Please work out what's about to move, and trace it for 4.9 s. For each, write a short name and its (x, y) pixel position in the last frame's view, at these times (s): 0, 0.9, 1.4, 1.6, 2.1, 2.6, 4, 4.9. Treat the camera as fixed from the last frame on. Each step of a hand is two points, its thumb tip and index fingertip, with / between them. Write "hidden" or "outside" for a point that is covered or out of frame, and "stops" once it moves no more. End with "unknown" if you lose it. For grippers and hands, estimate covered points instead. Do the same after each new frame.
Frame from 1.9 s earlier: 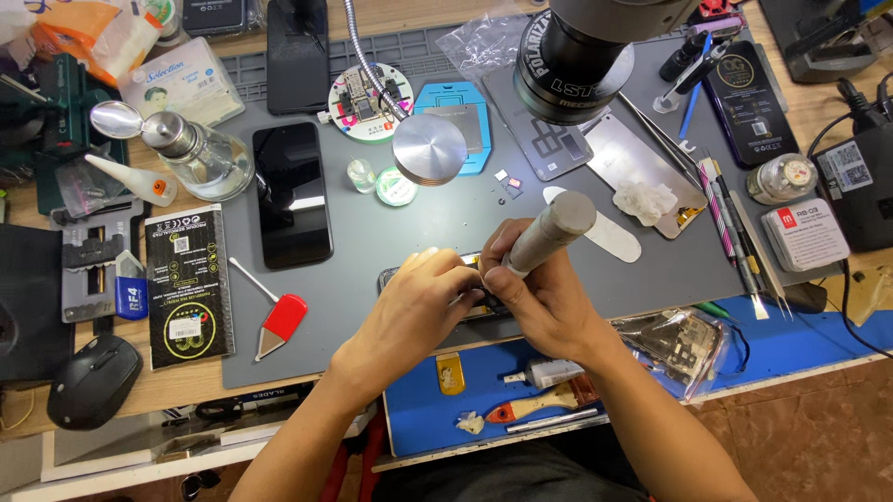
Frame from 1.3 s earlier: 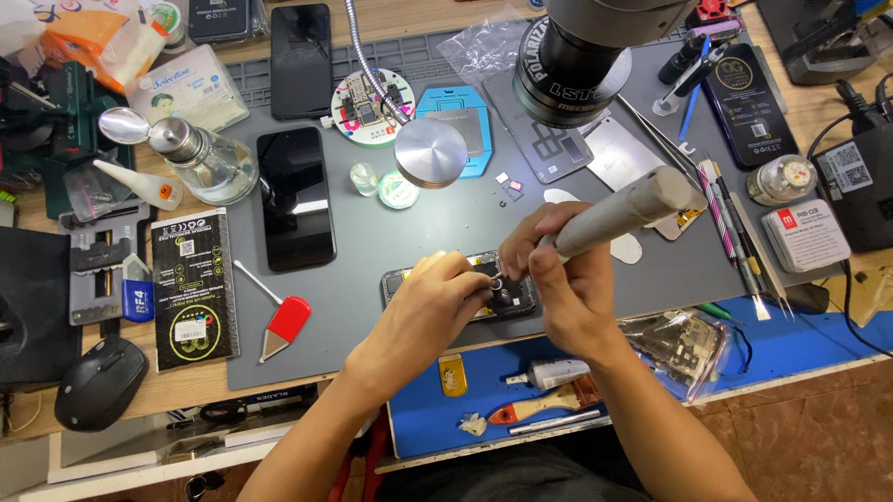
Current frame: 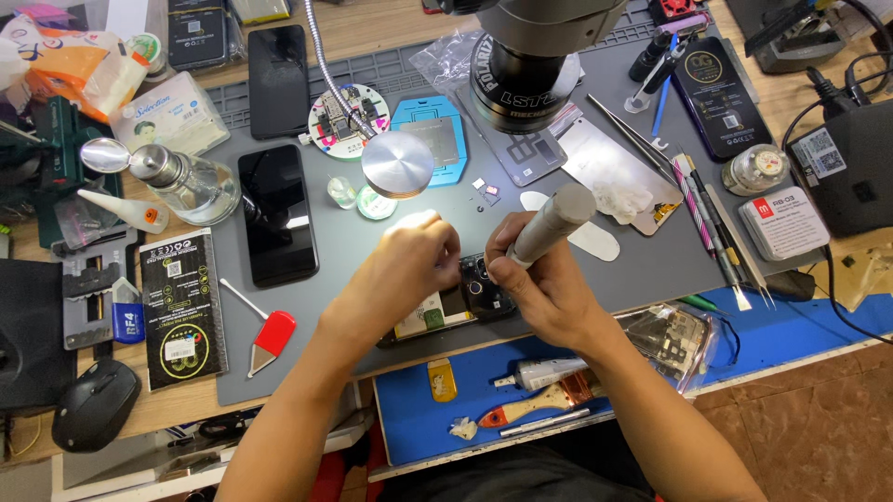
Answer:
grey electric screwdriver: (547, 230) (549, 229) (598, 217) (584, 218) (561, 219) (562, 220) (576, 202) (560, 206)
left hand: (458, 262)/(446, 255) (474, 256)/(476, 243) (490, 287)/(485, 271) (491, 290)/(487, 281) (487, 293)/(483, 274) (446, 239)/(443, 232) (458, 240)/(458, 237) (446, 228)/(454, 218)
right hand: (497, 256)/(499, 238) (501, 253)/(501, 235) (532, 244)/(533, 224) (522, 243)/(525, 226) (510, 246)/(513, 227) (512, 246)/(514, 228) (520, 221)/(524, 202) (506, 225)/(514, 209)

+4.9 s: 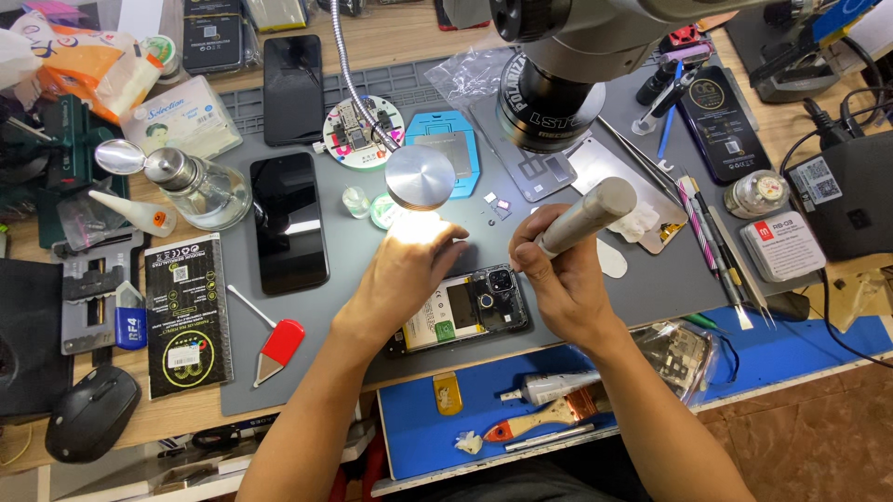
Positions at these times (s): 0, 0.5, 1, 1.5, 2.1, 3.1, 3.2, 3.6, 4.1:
grey electric screwdriver: (578, 224) (578, 221) (578, 223) (625, 209) (540, 217) (543, 215) (543, 214) (593, 216) (533, 221)
left hand: (458, 242)/(467, 232) (457, 237)/(470, 230) (455, 245)/(471, 231) (478, 264)/(480, 260) (449, 243)/(461, 237) (452, 240)/(466, 224) (458, 247)/(469, 235) (474, 267)/(470, 261) (451, 239)/(453, 233)
right hand: (524, 241)/(531, 226) (523, 241)/(530, 225) (524, 241)/(530, 226) (559, 229)/(560, 207) (493, 239)/(499, 222) (493, 242)/(496, 226) (492, 242)/(497, 225) (528, 233)/(531, 214) (481, 247)/(486, 231)

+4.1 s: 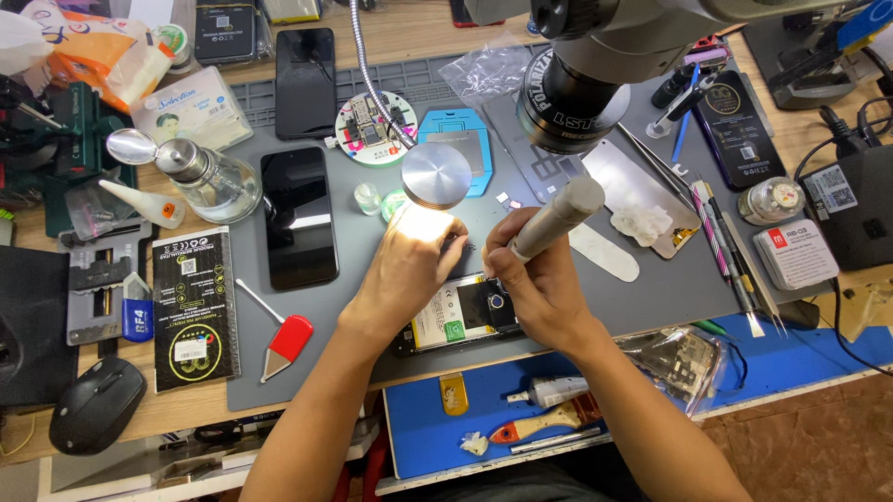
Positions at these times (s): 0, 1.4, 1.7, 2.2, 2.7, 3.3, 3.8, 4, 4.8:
grey electric screwdriver: (551, 223) (556, 230) (686, 236) (668, 256) (688, 275) (690, 276) (687, 277) (698, 268) (539, 301)
opened phone with exposed battery: (460, 310) (460, 310) (460, 310) (460, 310) (460, 310) (460, 311) (465, 320) (444, 318) (475, 305)
left hand: (462, 239)/(465, 233) (484, 286)/(474, 276) (483, 277)/(472, 280) (483, 254)/(475, 245) (449, 243)/(462, 232) (459, 311)/(457, 264) (471, 335)/(466, 295) (453, 335)/(431, 323) (484, 355)/(461, 310)
right hand: (497, 248)/(502, 231) (498, 253)/(503, 236) (621, 247)/(623, 227) (614, 260)/(623, 243) (631, 270)/(638, 258) (636, 270)/(643, 258) (630, 272)/(639, 259) (637, 271)/(654, 257) (533, 353)/(531, 269)

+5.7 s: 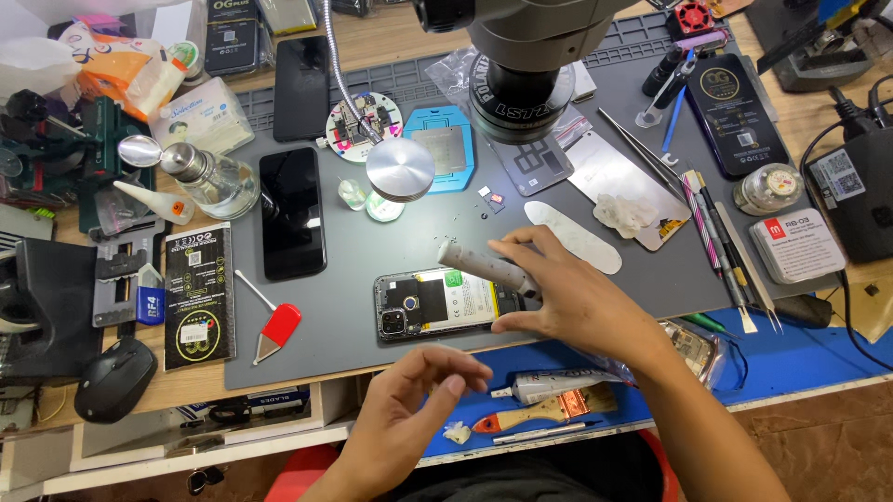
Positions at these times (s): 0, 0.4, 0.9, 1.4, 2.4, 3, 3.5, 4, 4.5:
grey electric screwdriver: (491, 269) (556, 220) (532, 201) (517, 198) (522, 209) (560, 192) (546, 209) stops
left hand: (459, 380)/(476, 371) (474, 300)/(484, 282) (474, 304)/(481, 283) (471, 278)/(471, 269) (488, 266)/(477, 265) (483, 241)/(469, 241) (458, 235)/(467, 223) (450, 227)/(462, 209) (456, 218)/(463, 214)
right hand: (497, 333)/(489, 246) (507, 250)/(509, 217) (487, 231)/(494, 208) (478, 229)/(481, 214) (482, 233)/(490, 220) (511, 213)/(517, 201) (501, 229)/(511, 215) stops

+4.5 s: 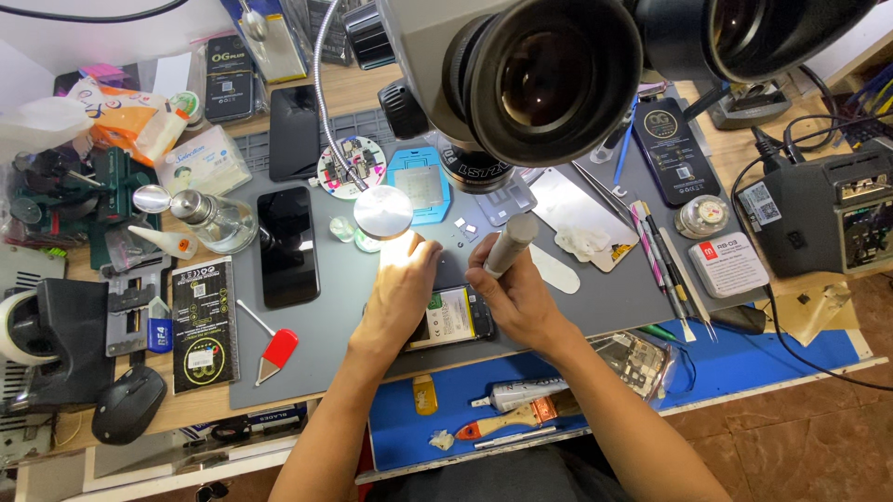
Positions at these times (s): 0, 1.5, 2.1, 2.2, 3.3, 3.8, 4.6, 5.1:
grey electric screwdriver: (508, 248) (511, 261) (510, 262) (510, 262) (537, 254) (522, 264) stops
left hand: (436, 251)/(442, 246) (469, 283)/(462, 270) (423, 254)/(430, 243) (433, 271)/(441, 261) (459, 275)/(449, 268) (431, 262)/(436, 253) (482, 309)/(467, 307) (483, 313)/(467, 304)
right hand: (474, 267)/(479, 253) (477, 279)/(482, 265) (471, 282)/(478, 267) (472, 282)/(480, 268) (494, 277)/(499, 258) (481, 284)/(490, 268) stops

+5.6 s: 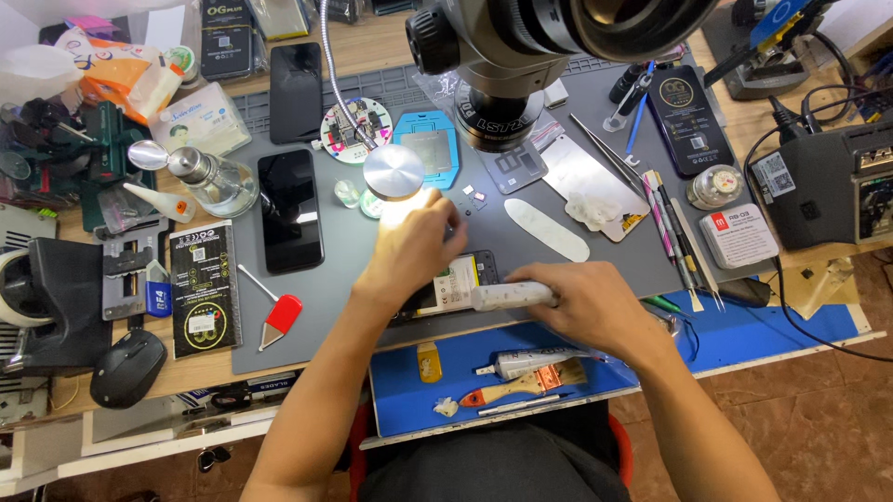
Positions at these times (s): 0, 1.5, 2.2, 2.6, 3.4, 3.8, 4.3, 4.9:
grey electric screwdriver: (516, 294) (526, 249) (536, 233) (532, 239) (545, 240) (574, 254) (548, 266) (539, 272)
left hand: (464, 232)/(451, 227) (460, 239)/(459, 235) (445, 245)/(453, 233) (488, 293)/(482, 284) (498, 291)/(484, 290) (497, 293)/(488, 283) (439, 234)/(437, 231) (476, 316)/(480, 294)
right hand: (529, 305)/(514, 279) (496, 259)/(496, 240) (494, 253)/(502, 236) (491, 258)/(499, 241) (501, 260)/(508, 241) (524, 274)/(532, 255) (505, 288)/(512, 271) (498, 291)/(504, 275)

